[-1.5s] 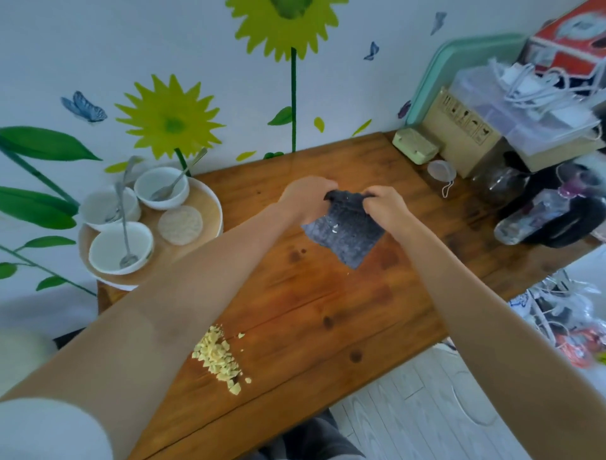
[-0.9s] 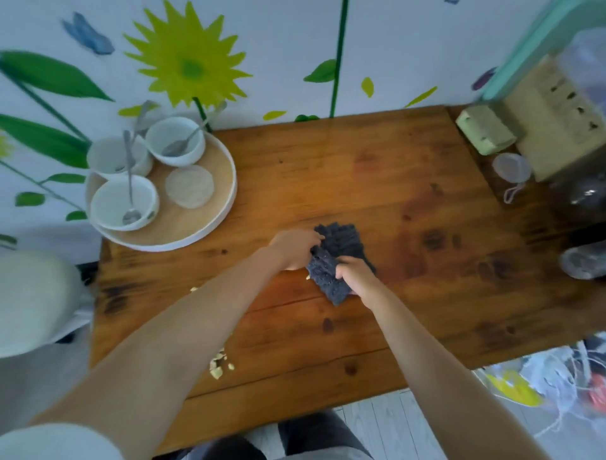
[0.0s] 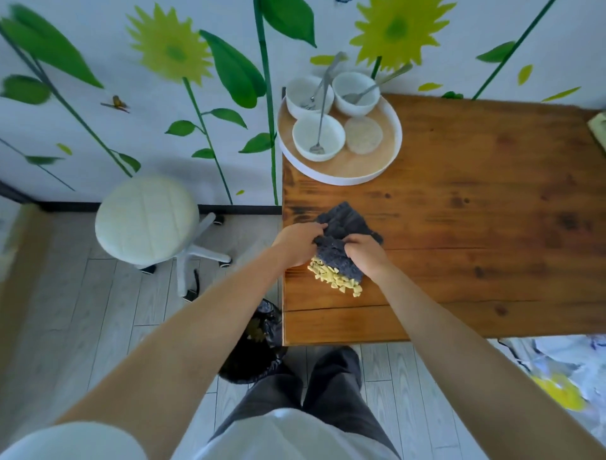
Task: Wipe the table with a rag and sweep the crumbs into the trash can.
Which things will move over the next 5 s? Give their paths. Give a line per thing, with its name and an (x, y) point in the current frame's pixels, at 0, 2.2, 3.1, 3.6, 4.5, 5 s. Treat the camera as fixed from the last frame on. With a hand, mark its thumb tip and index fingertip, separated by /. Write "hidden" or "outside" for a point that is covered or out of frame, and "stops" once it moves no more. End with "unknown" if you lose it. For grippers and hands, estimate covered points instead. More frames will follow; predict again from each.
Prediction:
dark gray rag: (343, 235) (356, 256) (360, 216) (367, 213) (369, 218) (409, 209)
pile of yellow crumbs: (333, 277) (326, 275) (317, 263) stops
left hand: (314, 241)/(324, 233) (349, 224)/(365, 202) (350, 230)/(338, 212) (357, 231)/(345, 204) (348, 249)/(342, 229) (349, 244)/(345, 225)
right hand: (347, 247)/(336, 249) (372, 259)/(369, 256) (371, 238)/(361, 224) (381, 235)/(370, 219) (387, 233)/(376, 218) (446, 223)/(443, 207)

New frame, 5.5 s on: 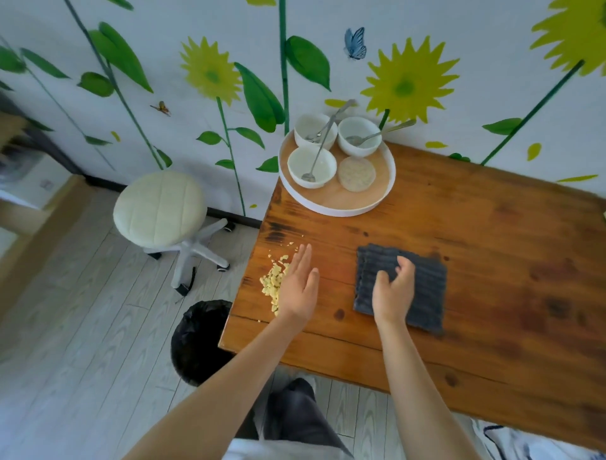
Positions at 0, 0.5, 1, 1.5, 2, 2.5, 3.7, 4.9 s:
dark gray rag: (405, 286) (405, 286) (405, 286) (405, 286) (405, 286) (405, 286) (405, 286) (408, 299)
trash can with black liner: (202, 341) (202, 341) (202, 341) (203, 341) (213, 340) (177, 321) (167, 270) (222, 252)
left hand: (313, 265)/(310, 242) (205, 292)/(202, 267) (115, 348)/(114, 330) (174, 341)/(160, 328) (176, 358)/(177, 358) (126, 338)/(127, 338) (119, 263)/(118, 267) (198, 228)/(189, 225)
right hand: (385, 270)/(400, 255) (272, 276)/(286, 254) (164, 322)/(182, 299) (216, 342)/(224, 330) (209, 358)/(214, 348) (202, 339)/(206, 320) (222, 249)/(229, 229) (379, 262)/(404, 264)

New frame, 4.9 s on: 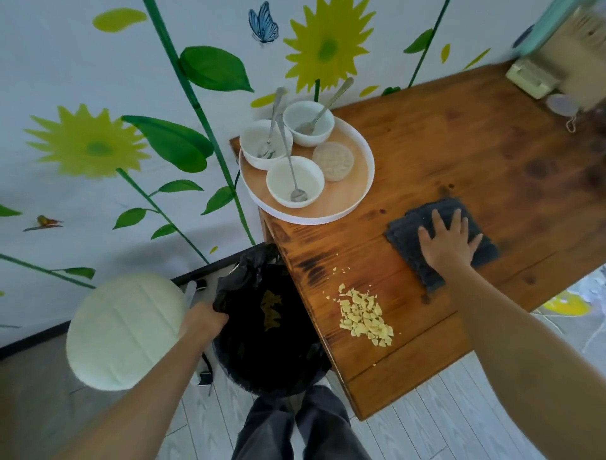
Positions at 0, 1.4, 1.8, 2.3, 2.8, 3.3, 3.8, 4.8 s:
dark gray rag: (437, 237) (419, 203) (440, 262) (424, 317) (345, 283) (298, 292) (405, 249) (288, 268)
pile of yellow crumbs: (364, 316) (364, 316) (364, 316) (364, 316) (321, 296) (271, 315) stops
right hand: (420, 228)/(435, 213) (427, 223)/(445, 221) (456, 299)/(472, 280) (412, 349)/(435, 339) (326, 322)/(352, 300) (298, 305)/(302, 299) (404, 263)/(412, 254) (300, 292)/(288, 260)

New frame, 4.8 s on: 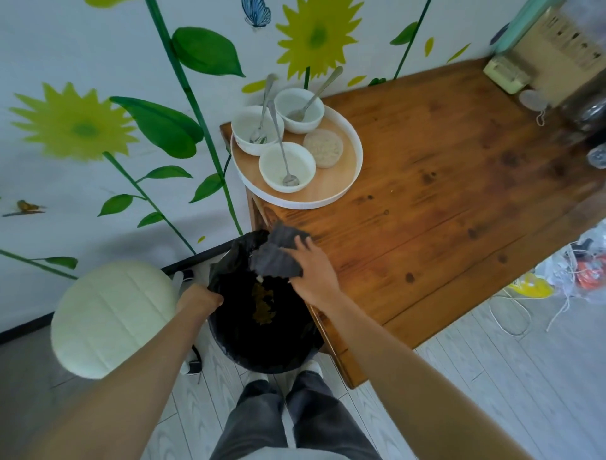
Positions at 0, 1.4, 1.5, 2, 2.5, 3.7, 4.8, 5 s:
dark gray rag: (279, 253) (458, 169) (456, 163) (427, 164) (361, 198) (225, 373) (226, 368) (252, 381)
trash can with black liner: (262, 305) (262, 296) (263, 295) (261, 293) (261, 295) (228, 375) (228, 390) (232, 384)
left hand: (217, 303)/(210, 297) (213, 297)/(209, 301) (213, 295)/(209, 298) (213, 292)/(209, 294) (213, 295)/(209, 292) (194, 412)/(195, 418) (214, 412)/(208, 411) (189, 433)/(195, 426)
right hand: (293, 272)/(281, 242) (466, 178)/(473, 164) (467, 173)/(470, 161) (437, 177)/(434, 168) (367, 217)/(366, 192) (230, 371)/(224, 360) (228, 368)/(226, 362) (253, 379)/(257, 381)

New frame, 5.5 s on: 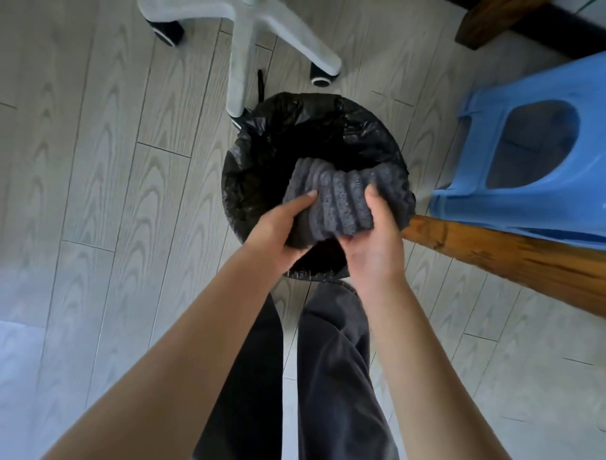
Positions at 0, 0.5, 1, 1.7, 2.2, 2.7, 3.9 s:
dark gray rag: (345, 199) (316, 220) hidden hidden hidden hidden hidden
left hand: (316, 203)/(316, 203) (289, 222)/(280, 217) unknown
right hand: (354, 193)/(351, 188) (345, 220)/(342, 224) unknown

